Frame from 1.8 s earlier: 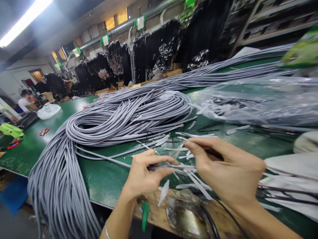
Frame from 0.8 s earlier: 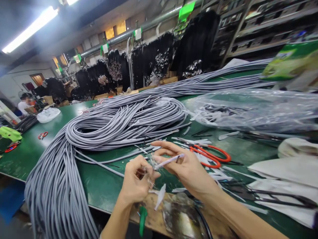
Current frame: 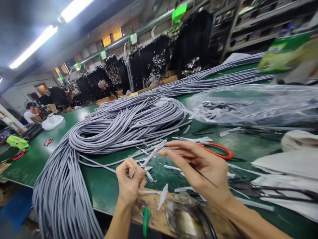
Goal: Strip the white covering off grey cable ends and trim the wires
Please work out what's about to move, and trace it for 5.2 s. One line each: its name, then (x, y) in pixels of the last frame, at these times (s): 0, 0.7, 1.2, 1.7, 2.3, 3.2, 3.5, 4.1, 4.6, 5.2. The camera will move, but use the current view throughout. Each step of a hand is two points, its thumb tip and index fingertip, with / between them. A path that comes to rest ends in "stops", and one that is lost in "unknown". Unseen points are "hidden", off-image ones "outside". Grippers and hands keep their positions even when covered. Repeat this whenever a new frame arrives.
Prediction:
grey cable with white-wrapped end: (113, 171) (115, 173) (115, 174) (133, 178) (151, 169) (126, 171) (123, 172) (124, 171) stops
thin black pick tool: hidden (173, 174) (173, 183) (176, 180) (169, 170) (196, 156) (190, 161) (181, 170) (183, 172) (179, 169)
left hand: (143, 167)/(131, 176) (147, 169)/(139, 163) (139, 159)/(148, 165) (93, 163)/(102, 173) (155, 170)/(156, 168) (166, 161)/(173, 167) (156, 151)/(163, 158) (153, 151)/(160, 151) (153, 151)/(158, 147) (155, 156)/(161, 152)
right hand: (166, 149)/(163, 143) (150, 166)/(146, 166) (150, 168)/(146, 175) (158, 165)/(152, 171) (150, 162)/(150, 167) (167, 152)/(167, 158) (171, 147)/(167, 155) (161, 158)/(159, 171) (164, 157)/(160, 168) (163, 158)/(156, 167)

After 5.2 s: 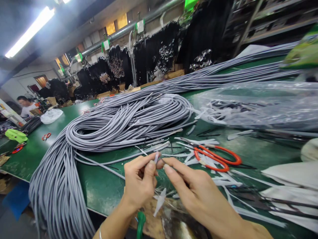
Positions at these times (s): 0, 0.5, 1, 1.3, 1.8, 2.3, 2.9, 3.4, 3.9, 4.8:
grey cable with white-wrapped end: (121, 176) (122, 179) (126, 182) (133, 187) (111, 183) (117, 182) (112, 178) (115, 178) (114, 180) (109, 170)
thin black pick tool: (181, 178) (163, 155) (174, 163) (178, 164) (185, 165) hidden hidden hidden hidden hidden
left hand: (154, 161)/(162, 156) (158, 155)/(163, 151) (159, 152)/(168, 151) (173, 166)/(180, 172) (166, 160)/(167, 172) (167, 167)/(172, 169) (154, 159)/(161, 165) (159, 172)/(170, 170) (152, 165)/(162, 168) (139, 146)/(140, 142)
right hand: (164, 165)/(155, 173) (165, 157)/(154, 156) (169, 160)/(159, 154) (197, 138)/(186, 143) (169, 157)/(162, 158) (168, 157)/(173, 167) (169, 158)/(173, 168) (168, 157)/(175, 161) unknown

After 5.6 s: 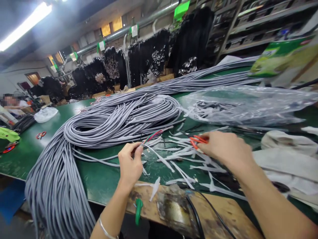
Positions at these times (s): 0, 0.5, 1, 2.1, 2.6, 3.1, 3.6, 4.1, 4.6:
grey cable with white-wrapped end: (115, 165) (113, 168) (111, 169) (112, 169) (117, 169) (111, 171) (120, 167) (120, 169) (118, 167)
red-handled scissors: (198, 141) (161, 151) (158, 155) (156, 156) (167, 152) (185, 165) (188, 153) (181, 155) (184, 150)
left hand: (141, 146)/(145, 145) (139, 143)/(142, 152) (140, 143)/(143, 153) (141, 142)/(143, 151) (147, 151)/(150, 150) (135, 142)/(139, 147) (158, 154)/(155, 150) (152, 148)/(154, 150) (153, 151)/(151, 150)
right hand: (196, 141)/(195, 142) (155, 147)/(156, 145) (158, 148)/(162, 155) (150, 151)/(162, 162) (148, 149)/(157, 149) (160, 150)/(171, 158) (159, 144)/(175, 151) (158, 146)/(171, 153) (157, 145)/(172, 150)

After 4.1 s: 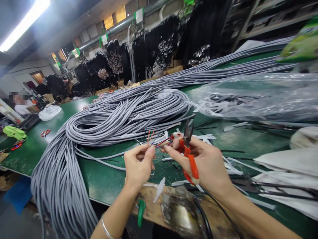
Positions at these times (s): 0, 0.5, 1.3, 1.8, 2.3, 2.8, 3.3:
grey cable with white-wrapped end: (120, 169) (118, 167) (111, 166) (110, 164) (112, 165) (112, 167) (103, 183)
red-handled scissors: (188, 156) (193, 151) (172, 160) (171, 161) (168, 164) (174, 157) hidden
left hand: (155, 147)/(158, 149) (156, 151)/(154, 150) (143, 147)/(145, 151) (146, 153)/(156, 156) (141, 153)/(155, 159) (146, 151)/(147, 146) (143, 189)/(145, 182)
right hand: (162, 146)/(176, 153) (160, 144)/(177, 149) (156, 150)/(169, 156) (148, 154)/(168, 163) (154, 155)/(157, 157) (161, 146)/(178, 160) (194, 146)/(195, 150)

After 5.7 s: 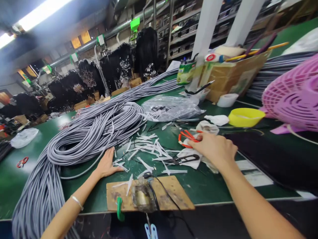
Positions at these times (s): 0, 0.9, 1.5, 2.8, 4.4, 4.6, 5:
grey cable with white-wrapped end: (87, 170) (87, 170) (87, 170) (87, 170) (95, 167) (97, 168) (78, 172)
pile of white covering scraps: (147, 149) (154, 152) (161, 156) (164, 104) (155, 115) stops
left hand: (122, 171)/(114, 150) (148, 144)/(140, 129) (152, 172)/(166, 147) (171, 99)/(159, 99) (122, 149)/(120, 148) (119, 155)/(118, 153) (115, 151)/(119, 149)
right hand: (187, 138)/(193, 142) (188, 139)/(194, 140) (190, 139)/(194, 139) (190, 138)/(194, 139) (182, 139)/(188, 136) (160, 139)/(156, 143) (114, 138)/(119, 145)

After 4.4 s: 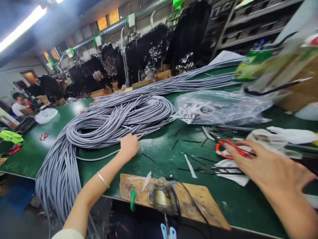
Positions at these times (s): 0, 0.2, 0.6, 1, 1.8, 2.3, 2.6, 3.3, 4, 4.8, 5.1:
grey cable with white-wrapped end: (113, 153) (115, 155) (109, 158) (111, 158) (110, 161) (110, 161) (111, 161) (113, 157) (109, 155) (105, 165) (104, 160)
red-handled scissors: (230, 147) (237, 147) (227, 147) stops
thin black pick tool: hidden hidden (154, 133) (152, 141) (148, 150) (149, 150) (150, 149) (151, 150) (150, 150) (148, 149) (151, 151)
left hand: (142, 141)/(138, 140) (136, 147)/(135, 145) (135, 142)/(140, 141) (140, 144)/(145, 144) (136, 141)/(141, 139) (139, 142)/(144, 142) (138, 142)/(144, 143) (139, 145)/(143, 143) (136, 139)/(138, 137) (132, 138)/(137, 140) (135, 136)/(140, 144)
right hand: (225, 146)/(234, 144) (194, 140)/(186, 143) (140, 128)/(142, 137) (139, 135)/(142, 143) (141, 142)/(140, 148) (141, 142)/(140, 148) (140, 141)/(139, 148) (143, 142)/(140, 147) (142, 140)/(141, 146) (140, 144)/(138, 150) (143, 141)/(143, 146)

